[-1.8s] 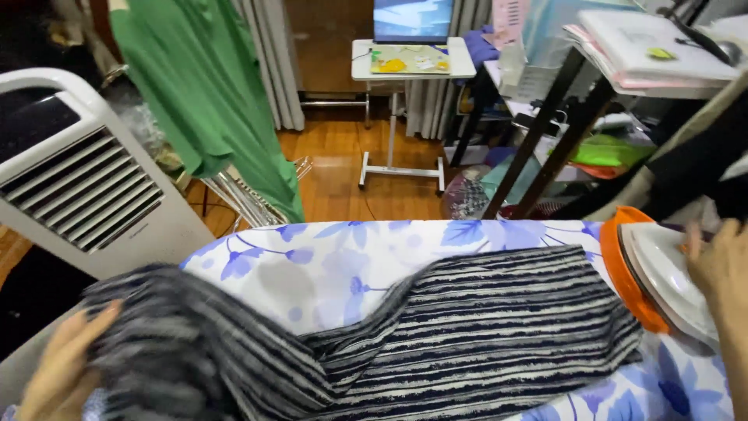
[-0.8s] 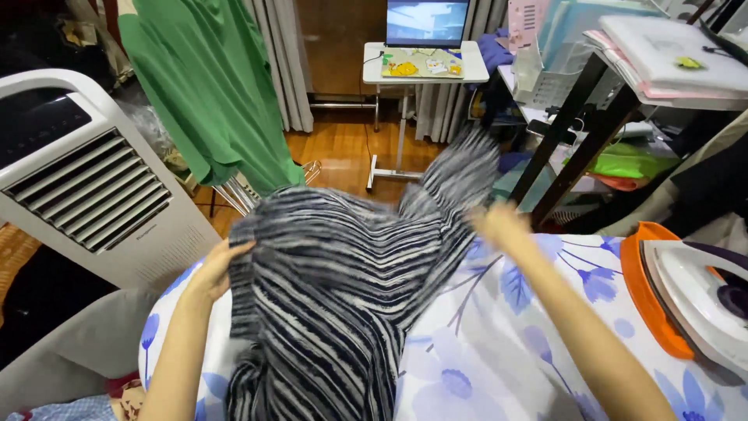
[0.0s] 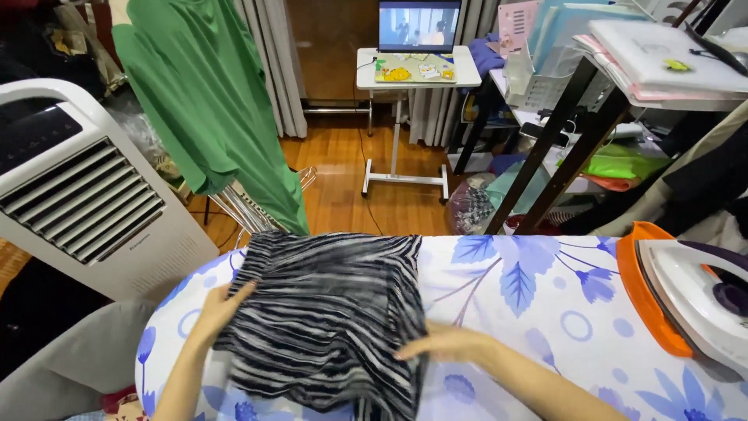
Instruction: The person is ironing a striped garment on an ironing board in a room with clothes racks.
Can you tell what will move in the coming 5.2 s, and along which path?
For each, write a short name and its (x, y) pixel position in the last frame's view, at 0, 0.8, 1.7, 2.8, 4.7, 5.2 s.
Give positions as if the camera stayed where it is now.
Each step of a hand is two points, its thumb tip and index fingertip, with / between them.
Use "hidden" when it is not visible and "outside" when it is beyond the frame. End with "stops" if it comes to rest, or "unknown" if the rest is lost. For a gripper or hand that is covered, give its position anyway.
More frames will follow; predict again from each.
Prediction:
navy and white striped pants: (327, 316) (332, 339) (353, 345) (362, 327) (391, 323) (385, 324)
left hand: (253, 281)/(256, 289) (163, 300)/(154, 308) (97, 327)/(93, 340) (200, 398)/(216, 374) (200, 356)/(178, 335) unknown
right hand: (399, 358)/(380, 320) outside/(615, 381) (564, 271)/(569, 284) (554, 241)/(564, 231) (556, 263)/(556, 244) (570, 234)/(585, 240)

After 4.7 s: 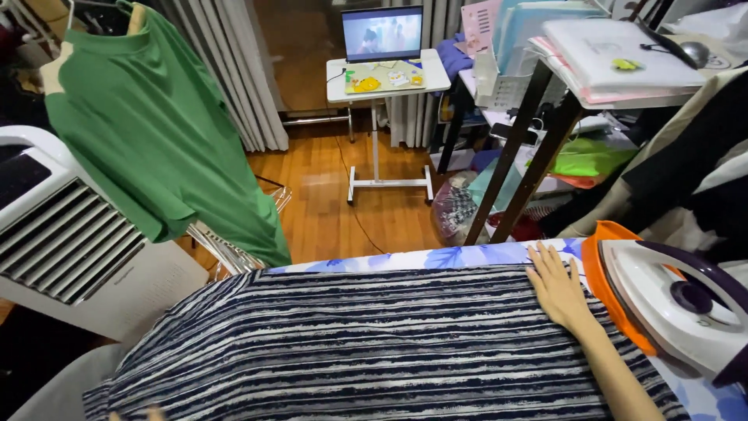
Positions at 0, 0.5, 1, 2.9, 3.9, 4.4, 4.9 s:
navy and white striped pants: (368, 345) (367, 343) (365, 344) (368, 369) stops
white and purple iron: (678, 304) (678, 304) (678, 304) (532, 394) (354, 346) stops
right hand: (528, 268)/(528, 247) (541, 236)/(556, 240) (547, 244)/(549, 227) (568, 397)/(559, 385) unknown

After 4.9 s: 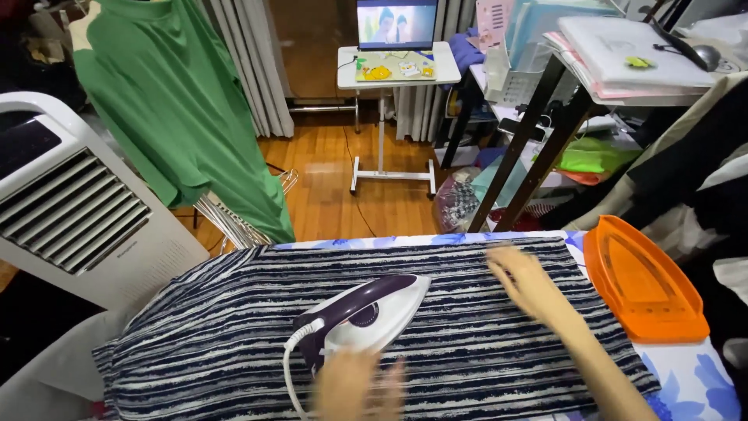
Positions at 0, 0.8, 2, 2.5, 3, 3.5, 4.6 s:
white and purple iron: (356, 318) (339, 306) (379, 339) (262, 304) (286, 403) (327, 372) (415, 338)
left hand: (422, 339)/(398, 320) (368, 279)/(341, 279) (410, 346)/(379, 323) (294, 263)/(254, 285) outside/(270, 407) (360, 376)/(331, 362) (450, 343)/(423, 317)
right hand: (488, 274)/(484, 266) (480, 258)/(477, 236) (483, 256)/(485, 234) stops

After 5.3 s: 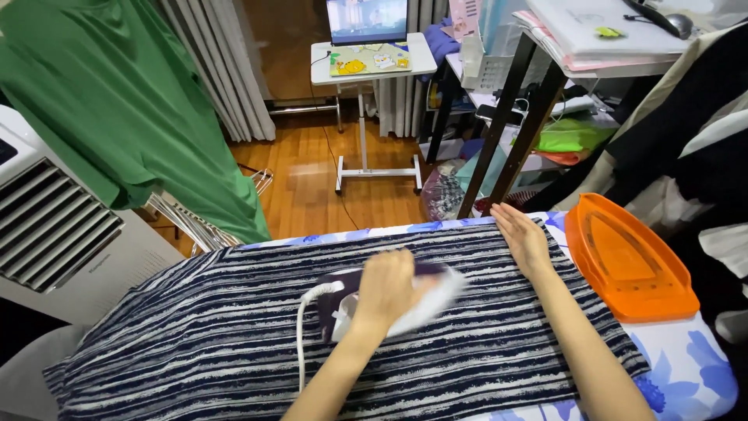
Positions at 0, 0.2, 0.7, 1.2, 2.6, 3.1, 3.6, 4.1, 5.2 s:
white and purple iron: (386, 302) (403, 328) (394, 276) (408, 297) (474, 252) (493, 269) (508, 283) (536, 329) (481, 314)
left hand: (438, 288)/(406, 274) (450, 349)/(419, 316) (442, 246)/(412, 242) (454, 294)/(423, 274) (531, 230)/(507, 223) (559, 260)/(528, 247) (574, 285)/(541, 269) (615, 347)/(577, 323) (559, 311)/(509, 300)
right hand: (514, 220)/(501, 204) (514, 221)/(502, 206) (514, 220)/(502, 206) (515, 219)/(502, 206) (589, 231)/(610, 223) (616, 234)/(619, 224) (612, 239)/(605, 223) (610, 247)/(604, 224) (615, 242)/(603, 221)

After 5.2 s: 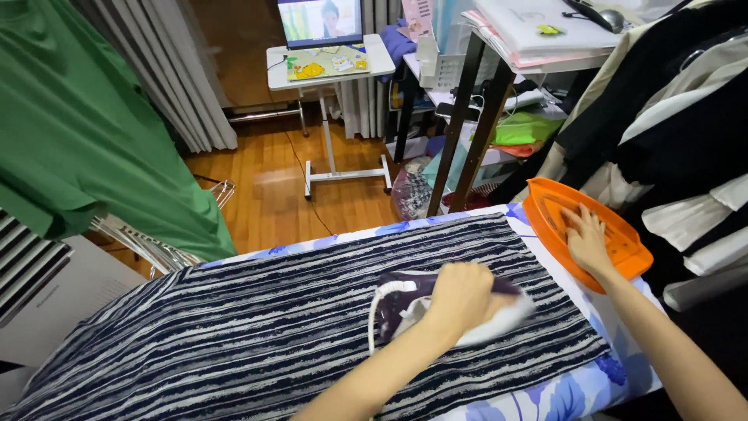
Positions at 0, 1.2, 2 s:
white and purple iron: (450, 310) (385, 371) (379, 344)
left hand: (522, 300)/(476, 293) (424, 414)/(390, 369) (435, 325)/(390, 317)
right hand: (570, 227)/(559, 207) (518, 312)/(506, 282) outside

